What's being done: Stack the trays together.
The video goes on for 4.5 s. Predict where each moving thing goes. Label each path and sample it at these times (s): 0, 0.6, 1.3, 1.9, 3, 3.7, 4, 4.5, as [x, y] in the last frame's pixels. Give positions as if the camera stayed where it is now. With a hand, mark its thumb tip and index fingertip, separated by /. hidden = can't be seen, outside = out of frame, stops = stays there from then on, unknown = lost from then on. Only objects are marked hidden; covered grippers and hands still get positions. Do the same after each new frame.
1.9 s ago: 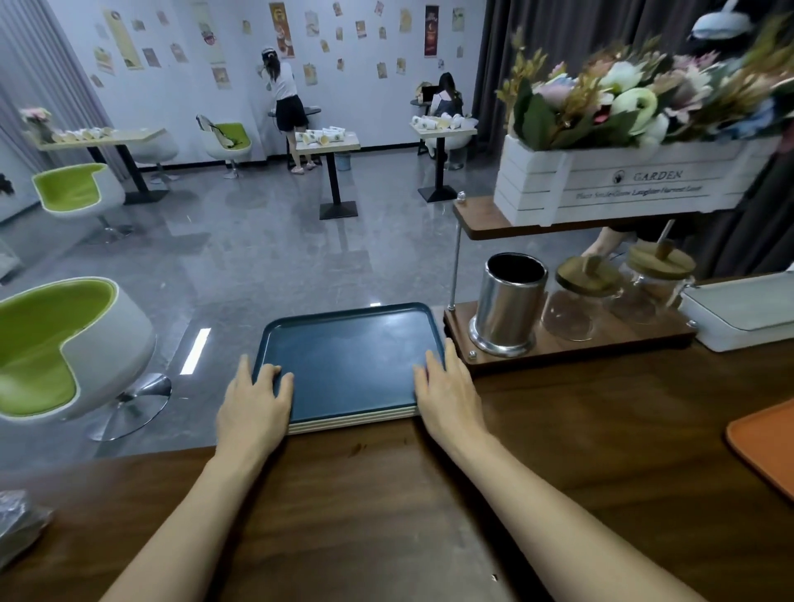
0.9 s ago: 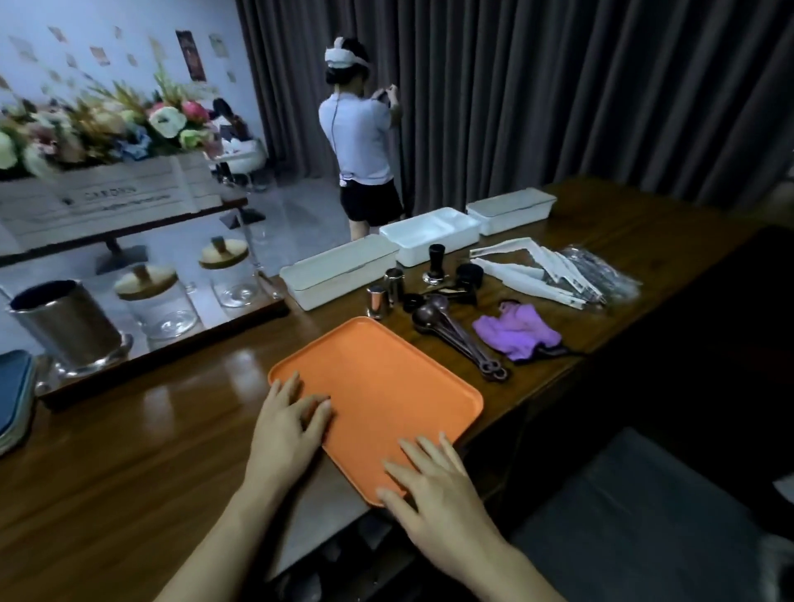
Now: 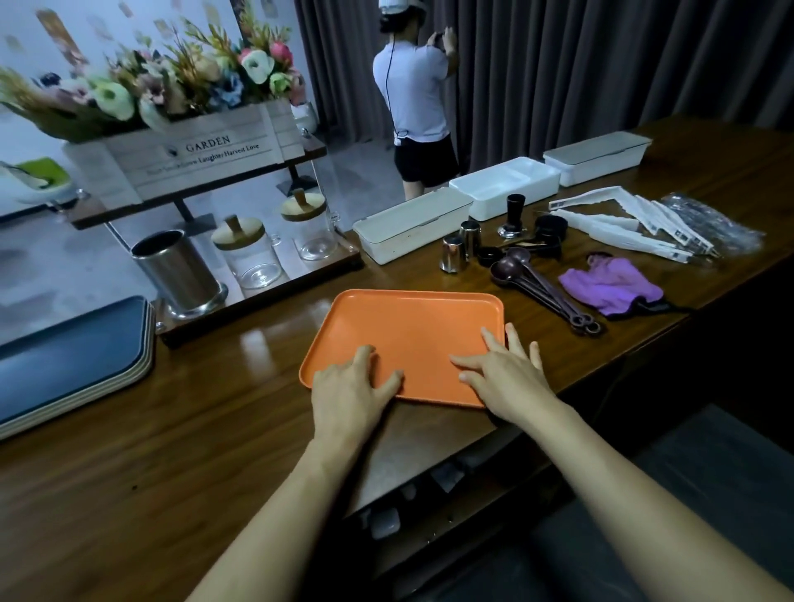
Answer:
orange tray: [407, 344] [357, 360] [359, 359] [240, 444] [61, 366] [69, 367] [61, 368] [59, 360]
left hand: [399, 368]/[371, 353] [348, 389]/[282, 377] [297, 391]/[262, 373] [135, 499]/[96, 491] outside outside outside outside
right hand: [462, 366]/[448, 351] [420, 350]/[435, 306] [389, 351]/[411, 326] [243, 438]/[273, 391] [50, 354]/[92, 336] [93, 348]/[123, 345] [96, 353]/[127, 351] [99, 393]/[99, 383]

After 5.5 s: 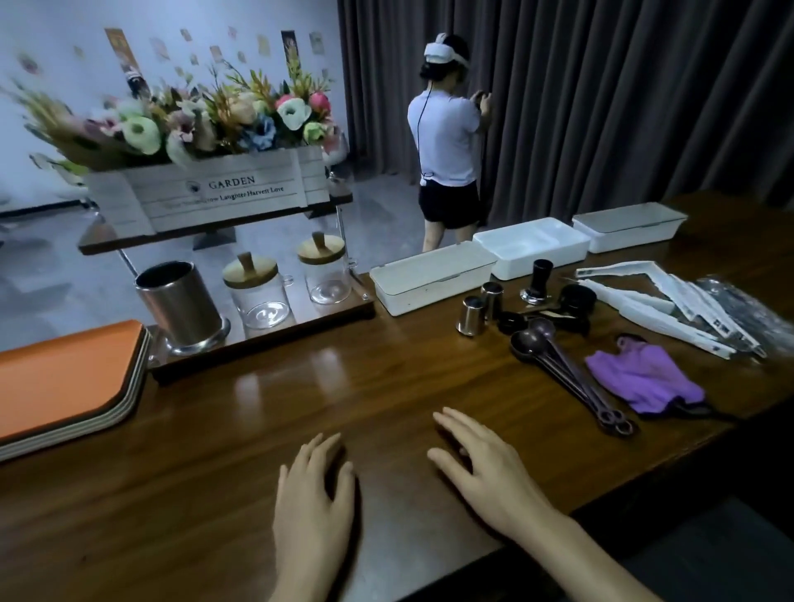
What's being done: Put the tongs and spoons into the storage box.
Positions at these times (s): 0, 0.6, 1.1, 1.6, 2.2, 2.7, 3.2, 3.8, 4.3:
white storage box with clear hinged lid: [433, 277] [433, 277] [426, 279] [426, 275] [392, 323] [406, 421] [446, 410] [468, 402] [466, 394]
left hand: [344, 457]/[338, 431] [428, 281]/[404, 261] [423, 280]/[394, 273] [420, 276]/[401, 272] [383, 356]/[364, 346] [393, 498]/[360, 477] [460, 505]/[404, 472] [488, 482]/[446, 472] [518, 474]/[449, 434]
right hand: [431, 448]/[431, 409] [488, 251]/[491, 232] [481, 257]/[478, 235] [491, 255]/[485, 238] [477, 303]/[467, 273] [505, 413]/[492, 370] [534, 392]/[534, 348] [544, 425]/[519, 392] [535, 413]/[511, 377]

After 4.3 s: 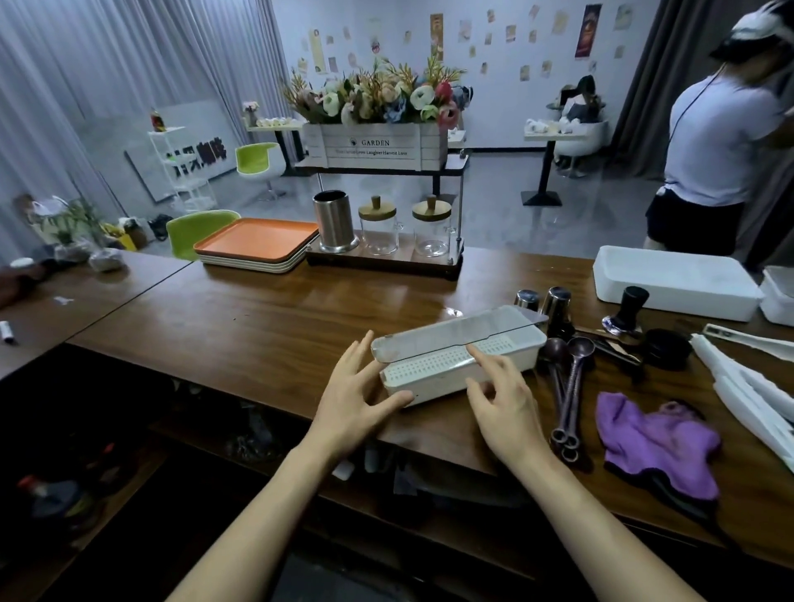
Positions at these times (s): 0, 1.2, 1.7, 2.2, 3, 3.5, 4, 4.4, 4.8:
white storage box with clear hinged lid: [459, 355] [449, 346] [491, 361] [540, 379] [547, 359] [550, 358] [553, 355] stops
white tongs: [754, 395] [754, 395] [754, 395] [793, 420] [769, 383] [665, 349] [517, 320] [535, 356] [529, 348]
dark long-handled measuring spoons: [568, 392] [568, 392] [568, 392] [618, 414] [588, 412] stops
left hand: [411, 392]/[397, 350] [421, 378]/[375, 321] unknown
right hand: [471, 378]/[471, 343] [519, 369]/[535, 346] [782, 432]/outside [745, 442]/outside [744, 416]/outside [686, 374]/[679, 326] [548, 335]/[522, 305] [565, 364]/[534, 352] [568, 351]/[532, 344]

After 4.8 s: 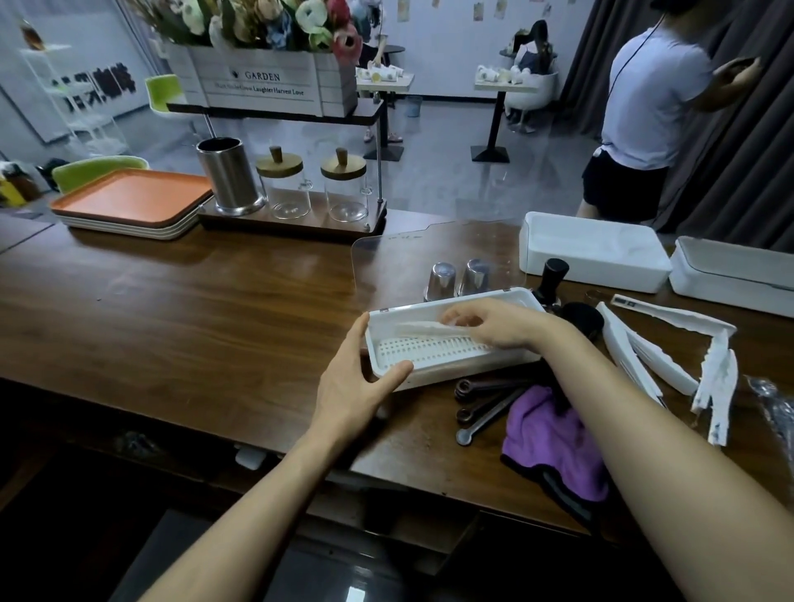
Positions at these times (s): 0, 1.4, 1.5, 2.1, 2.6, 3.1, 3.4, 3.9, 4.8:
white tongs: [685, 391] [685, 391] [687, 374] [637, 337] [519, 307] [394, 301] [406, 340] [428, 347] [442, 342]
right hand: [478, 333]/[442, 326] [626, 388]/[702, 357] [631, 388]/[707, 355] [617, 367]/[668, 311] [522, 331]/[523, 291] [403, 320]/[390, 294] [413, 352]/[404, 331] [445, 353]/[433, 341] [464, 337]/[462, 349]

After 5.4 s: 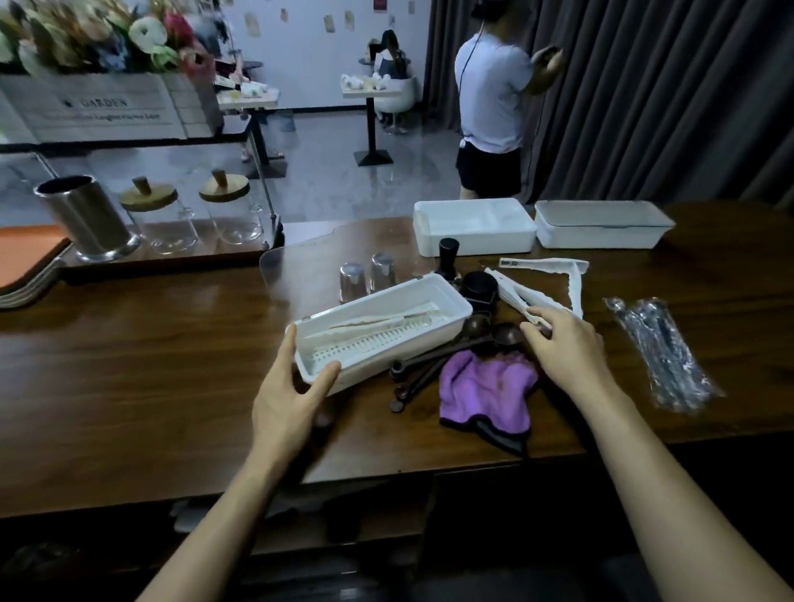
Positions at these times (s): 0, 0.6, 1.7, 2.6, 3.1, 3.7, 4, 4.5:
white tongs: [546, 298] [545, 303] [374, 280] [335, 333] [356, 347] stops
left hand: [335, 366]/[292, 319] [343, 361]/[298, 320] [341, 359]/[297, 320] [339, 362]/[306, 333] [337, 358]/[287, 318] [334, 358]/[289, 317] [331, 360]/[290, 319] [299, 362]/[280, 323]
right hand: [525, 323]/[529, 308] [522, 312]/[581, 273] [387, 299]/[375, 278] [354, 337]/[337, 325] [359, 351]/[359, 336] [347, 351]/[360, 336] [377, 328]/[363, 335] [441, 299]/[428, 296]

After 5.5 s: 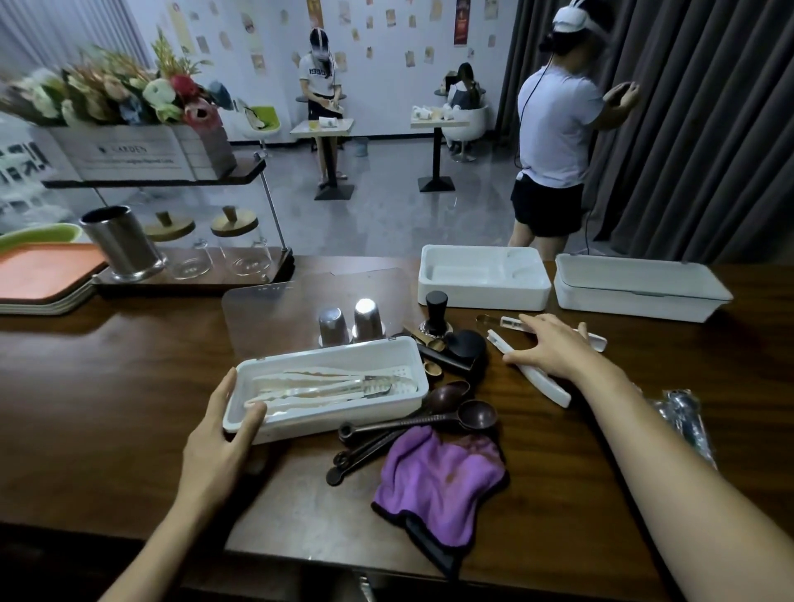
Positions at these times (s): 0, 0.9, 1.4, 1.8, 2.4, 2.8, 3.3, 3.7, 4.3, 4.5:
white storage box with clear hinged lid: [328, 389] [333, 388] [328, 389] [335, 387] [335, 387] [319, 390] [311, 385] [294, 388] [290, 395] [292, 398]
white tongs with metal hinge: [540, 349] [415, 310] [297, 370] [325, 377] [324, 375] [301, 375] stops
left hand: [259, 405]/[240, 367] [269, 404]/[239, 364] [266, 403]/[235, 365] [269, 403]/[241, 365] [261, 405]/[240, 368] [225, 399]/[207, 366] [228, 321]/[216, 284] [193, 319]/[204, 300] [177, 375]/[202, 357] [180, 388]/[201, 369]
right hand: [501, 354]/[521, 314] [404, 317]/[400, 279] [300, 378]/[288, 350] [347, 387]/[329, 361] [344, 373]/[341, 370] [392, 345]/[385, 337] [375, 325]/[391, 287] [380, 302]/[383, 286] [379, 373]/[375, 370] [377, 390]/[378, 379]

